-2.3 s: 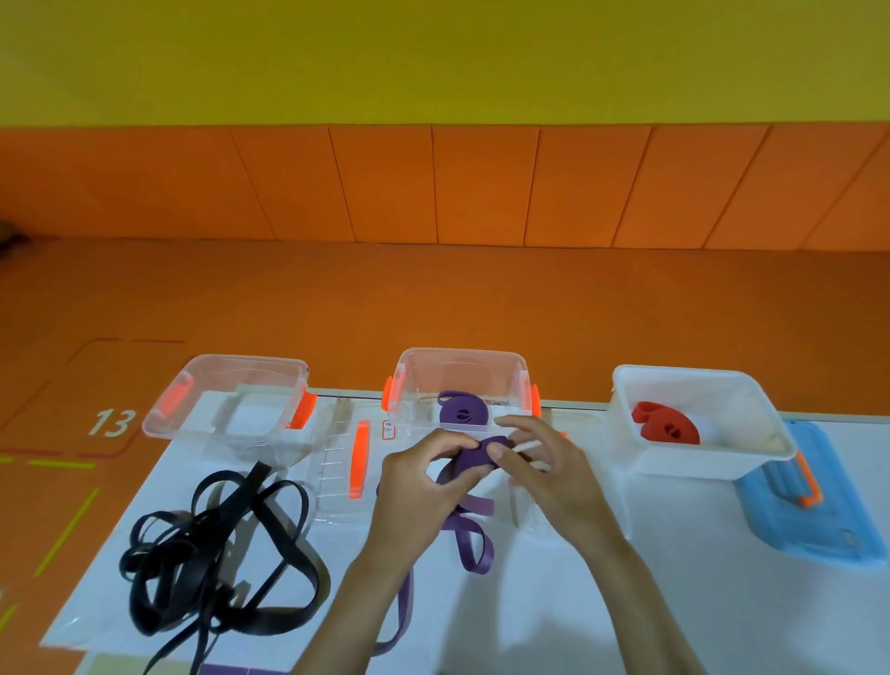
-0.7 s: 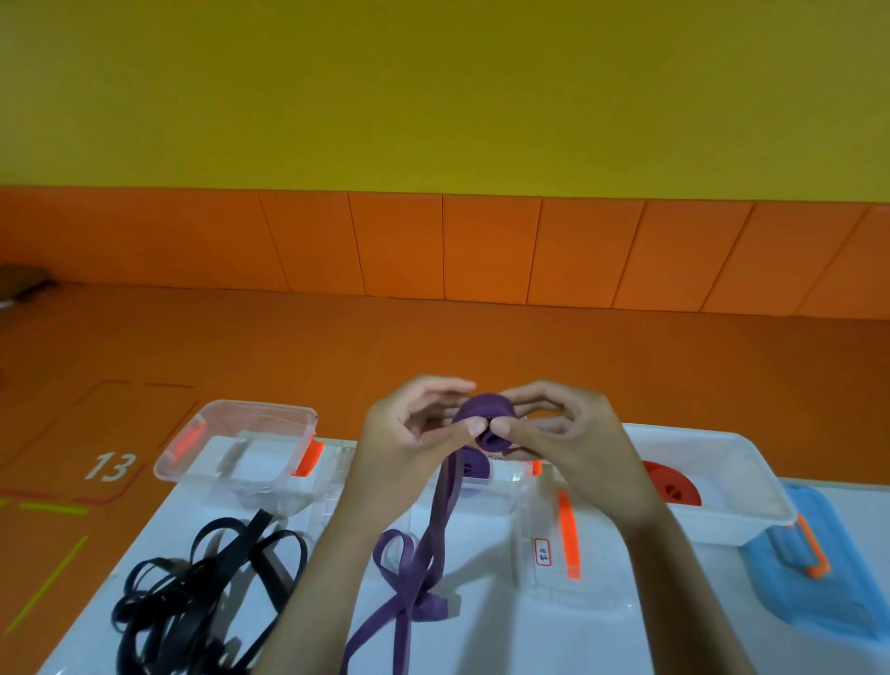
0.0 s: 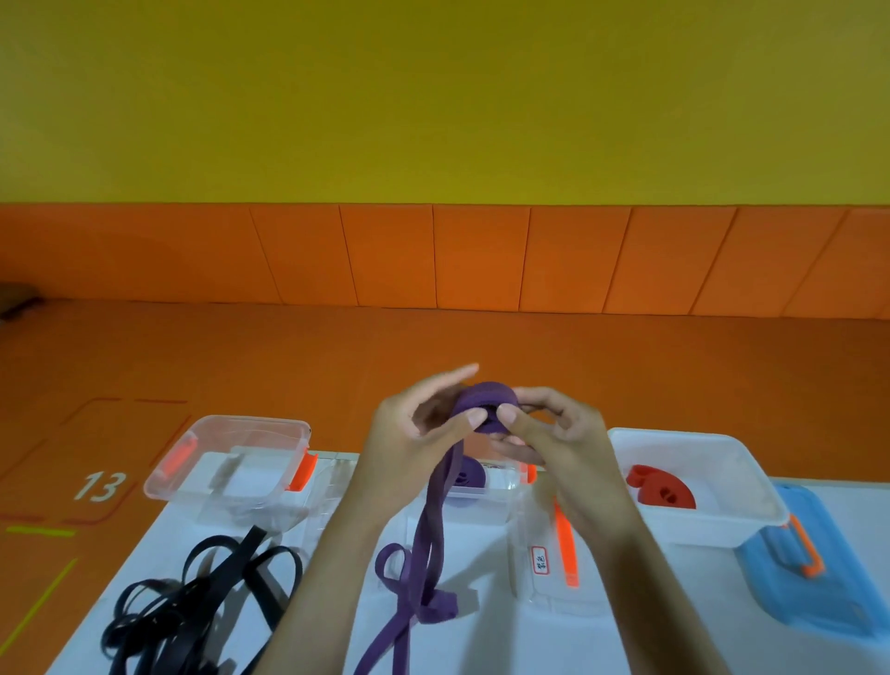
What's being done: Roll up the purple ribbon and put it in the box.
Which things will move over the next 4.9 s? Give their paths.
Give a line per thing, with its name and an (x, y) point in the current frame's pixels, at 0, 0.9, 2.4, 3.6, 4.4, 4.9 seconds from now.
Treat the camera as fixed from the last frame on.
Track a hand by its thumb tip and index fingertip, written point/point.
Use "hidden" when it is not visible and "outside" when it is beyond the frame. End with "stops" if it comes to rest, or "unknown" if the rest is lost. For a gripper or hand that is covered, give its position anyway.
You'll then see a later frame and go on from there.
purple ribbon: (487, 409) (495, 392) (480, 391) (490, 407) (482, 397) (493, 397)
left hand: (481, 410)/(479, 368) (493, 406)/(479, 374) (476, 394)/(466, 374) (483, 403)/(482, 385) (473, 398)/(466, 364) (481, 383)/(475, 371)
right hand: (503, 412)/(499, 398) (507, 389)/(498, 386) (494, 393)/(492, 376) (500, 395)/(498, 376) (494, 417)/(496, 394) (491, 419)/(498, 401)

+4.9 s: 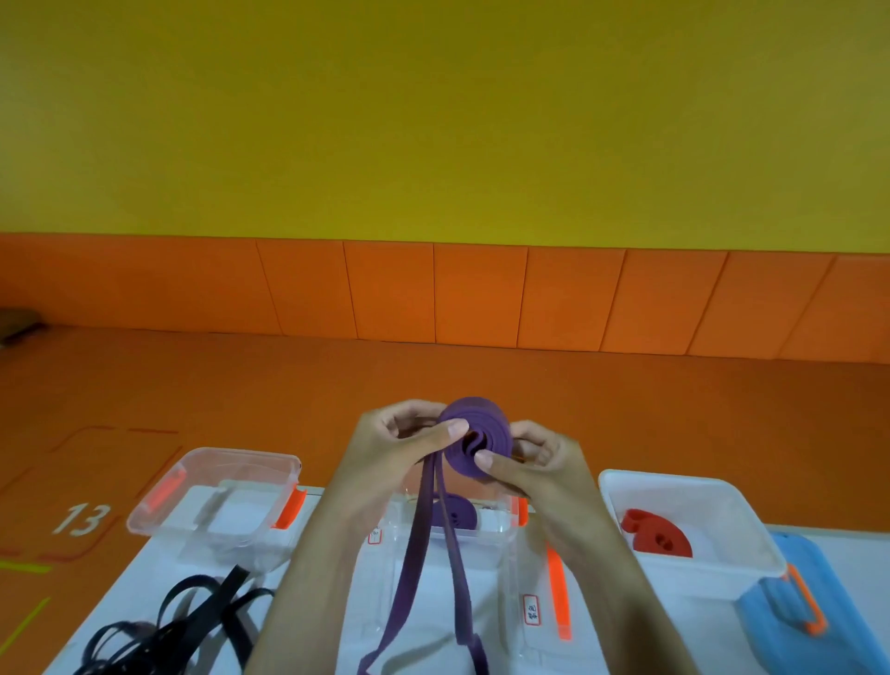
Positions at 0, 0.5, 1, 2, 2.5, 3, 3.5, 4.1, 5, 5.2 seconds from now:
purple ribbon: (476, 437) (483, 429) (476, 424) (458, 445) (450, 459) (450, 445) (442, 466) (440, 484) (472, 459) (465, 460)
left hand: (463, 424)/(459, 411) (468, 432)/(465, 409) (461, 426)/(457, 403) (441, 443)/(443, 422) (439, 441)/(445, 417) (425, 445)/(431, 419) (427, 456)/(426, 442) (439, 478)/(436, 460) (453, 452)/(455, 428) (441, 468)/(438, 438)
right hand: (473, 460)/(482, 441) (505, 420)/(492, 418) (489, 416)/(488, 397) (467, 455)/(476, 437) (464, 461)/(473, 454) (465, 451)/(468, 433) (465, 466)/(463, 442) (448, 497)/(445, 469) (472, 439)/(491, 445) (479, 440)/(494, 454)

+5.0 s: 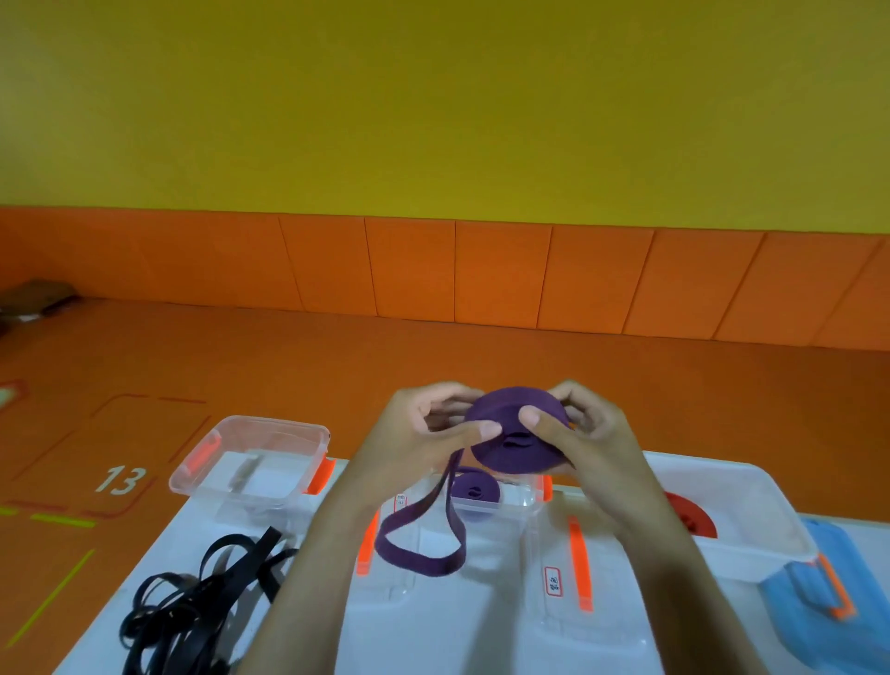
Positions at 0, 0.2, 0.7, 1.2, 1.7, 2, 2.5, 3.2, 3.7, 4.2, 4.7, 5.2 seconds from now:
purple ribbon: (516, 430) (508, 430) (492, 450) (499, 433) (508, 417) (501, 431) (456, 462) (384, 496) (372, 516) (345, 508) (381, 516) (439, 513)
left hand: (496, 423)/(497, 399) (483, 438)/(480, 409) (479, 461)/(472, 445) (476, 429)/(469, 403) (470, 406)/(465, 381) (467, 420)/(460, 398) (424, 447)/(418, 425) (330, 471)/(328, 454) (311, 485)/(301, 499) (285, 492)/(285, 470) (309, 495)/(316, 489) (386, 495)/(379, 485)
right hand: (518, 410)/(534, 417) (526, 410)/(537, 426) (503, 462)/(504, 441) (505, 433)/(508, 414) (515, 417)/(513, 405) (503, 437)/(505, 424) (453, 442)/(455, 426) (372, 492)/(386, 475) (357, 487)/(359, 485) (329, 522)/(351, 492) (376, 521)/(390, 502) (433, 516)/(464, 486)

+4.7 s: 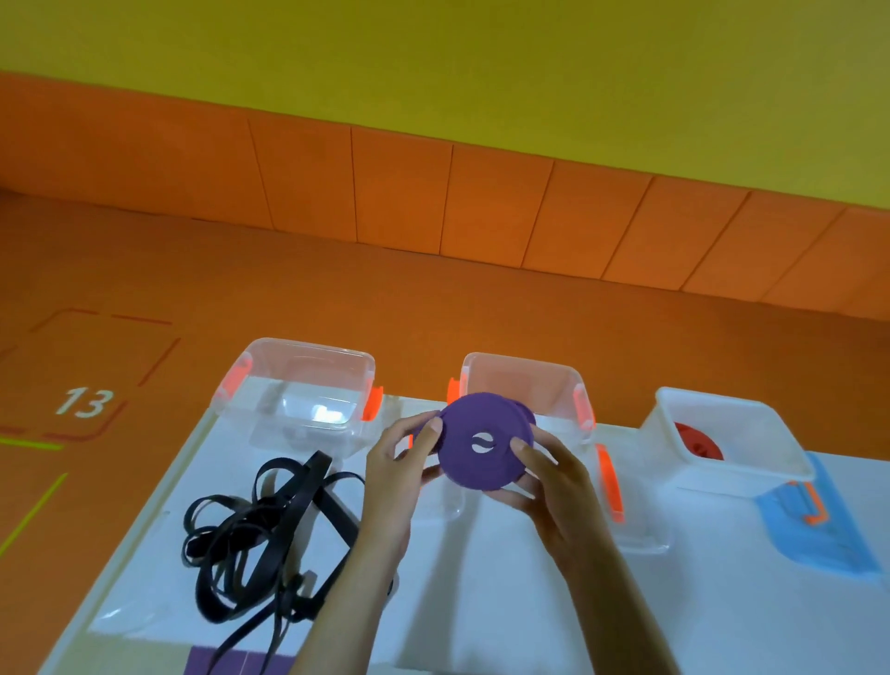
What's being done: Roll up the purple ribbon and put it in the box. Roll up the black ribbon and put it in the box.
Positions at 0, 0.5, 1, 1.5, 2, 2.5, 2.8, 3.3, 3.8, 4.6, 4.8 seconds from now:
purple ribbon: (483, 441) (523, 438) (528, 410) (505, 427) (516, 412) stops
black ribbon: (261, 540) (261, 540) (261, 540) (261, 540) (261, 540) (261, 540) (261, 540) (285, 545) (284, 525) stops
left hand: (433, 421)/(439, 414) (489, 422)/(476, 412) (516, 385)/(509, 389) (495, 402)/(491, 405) (508, 390)/(505, 380) (398, 484)/(407, 456) (307, 514)/(325, 486) (268, 587)/(275, 528) (223, 523)/(244, 484) (321, 514)/(315, 508) (322, 525)/(312, 500)
right hand: (510, 446)/(511, 429) (547, 442)/(568, 415) (553, 407)/(557, 399) (528, 417)/(530, 421) (536, 393)/(531, 382) (457, 458)/(460, 433) (372, 517)/(378, 493) (331, 581)/(347, 541) (337, 590)/(352, 570) (355, 562)/(373, 531) (360, 551)/(369, 522)

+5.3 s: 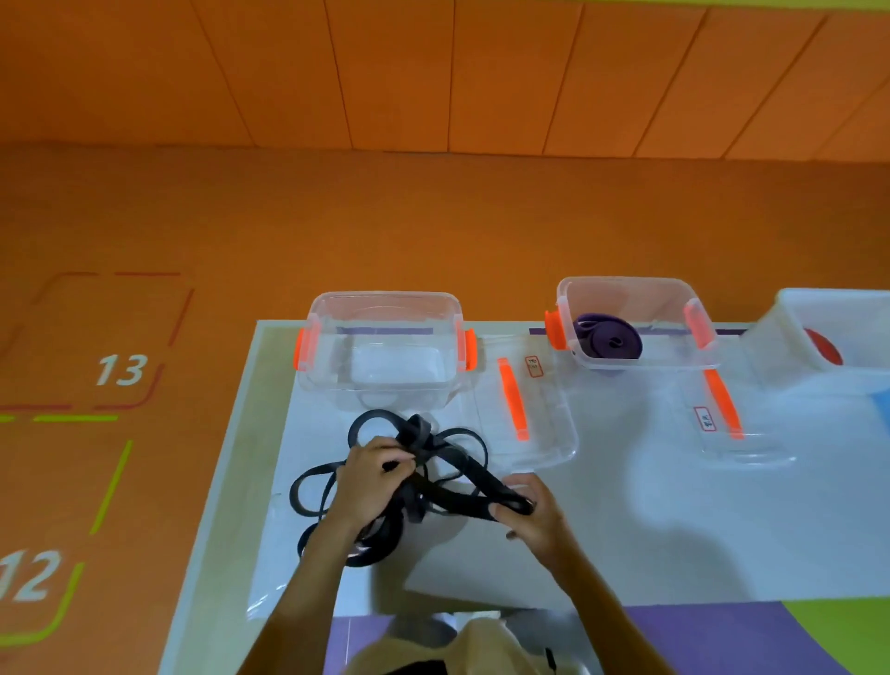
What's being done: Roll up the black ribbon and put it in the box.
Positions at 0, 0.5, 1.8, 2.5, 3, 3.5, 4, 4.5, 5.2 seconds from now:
black ribbon: (400, 480) (389, 490) (386, 501) (391, 498) (386, 510) (380, 510) (385, 511) (397, 485) (396, 456)
left hand: (410, 459)/(415, 462) (400, 449)/(411, 447) (397, 462)/(403, 463) (393, 460)/(390, 451) (389, 459)/(397, 475) (408, 471)/(418, 459) (413, 443)/(420, 416) (419, 334)/(407, 302) (345, 319)/(342, 303)
right hand: (495, 510)/(503, 490) (459, 488)/(467, 476) (448, 497)/(441, 504) (487, 499)/(486, 482) (471, 469)/(450, 443) (397, 449)/(398, 403) (415, 417)/(405, 406) (405, 507)/(415, 450) (477, 373)/(482, 371)

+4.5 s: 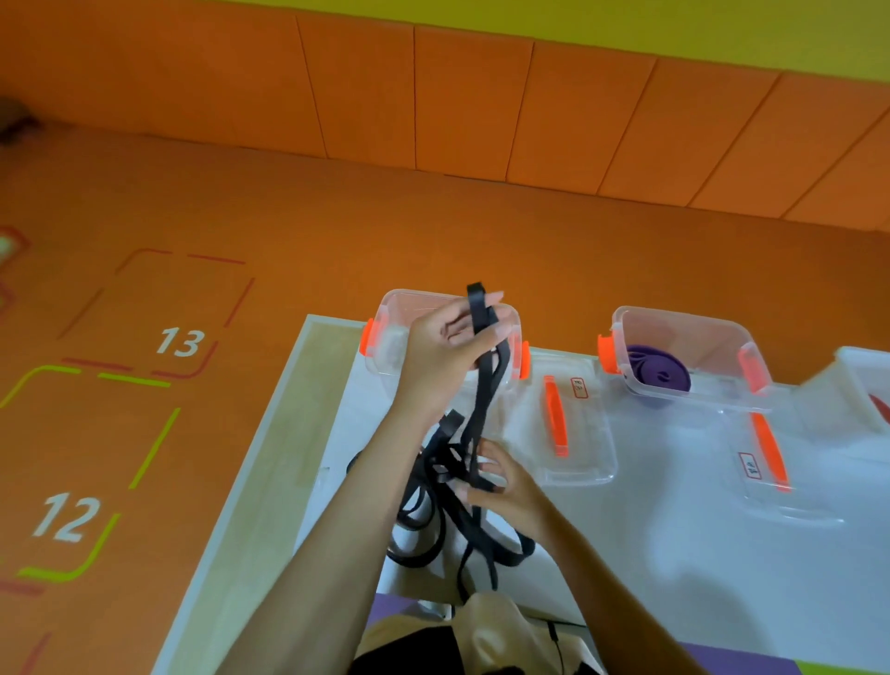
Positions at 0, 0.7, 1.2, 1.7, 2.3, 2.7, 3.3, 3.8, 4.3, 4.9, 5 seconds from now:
black ribbon: (449, 470) (458, 442) (458, 460) (419, 451) (398, 454) (412, 428) (444, 461) (449, 466) (427, 458) (461, 468) (464, 468)
left hand: (507, 325)/(501, 296) (446, 302)/(444, 289) (532, 423)/(517, 357) (420, 358)/(414, 345) (349, 352)/(340, 348) (310, 298)/(298, 298) (313, 261)/(300, 244) (351, 359)/(351, 349) (253, 306)/(241, 284) (465, 483)/(432, 429) (469, 478)/(434, 435)
right hand: (456, 492)/(467, 443) (548, 372)/(553, 370) (516, 377)/(508, 350) (518, 390)/(525, 361) (510, 437)/(514, 435) (604, 385)/(599, 382) (593, 317)/(589, 317) (530, 382)/(527, 388) (533, 435)/(543, 418) (523, 482)/(529, 465) (525, 490)/(531, 473)

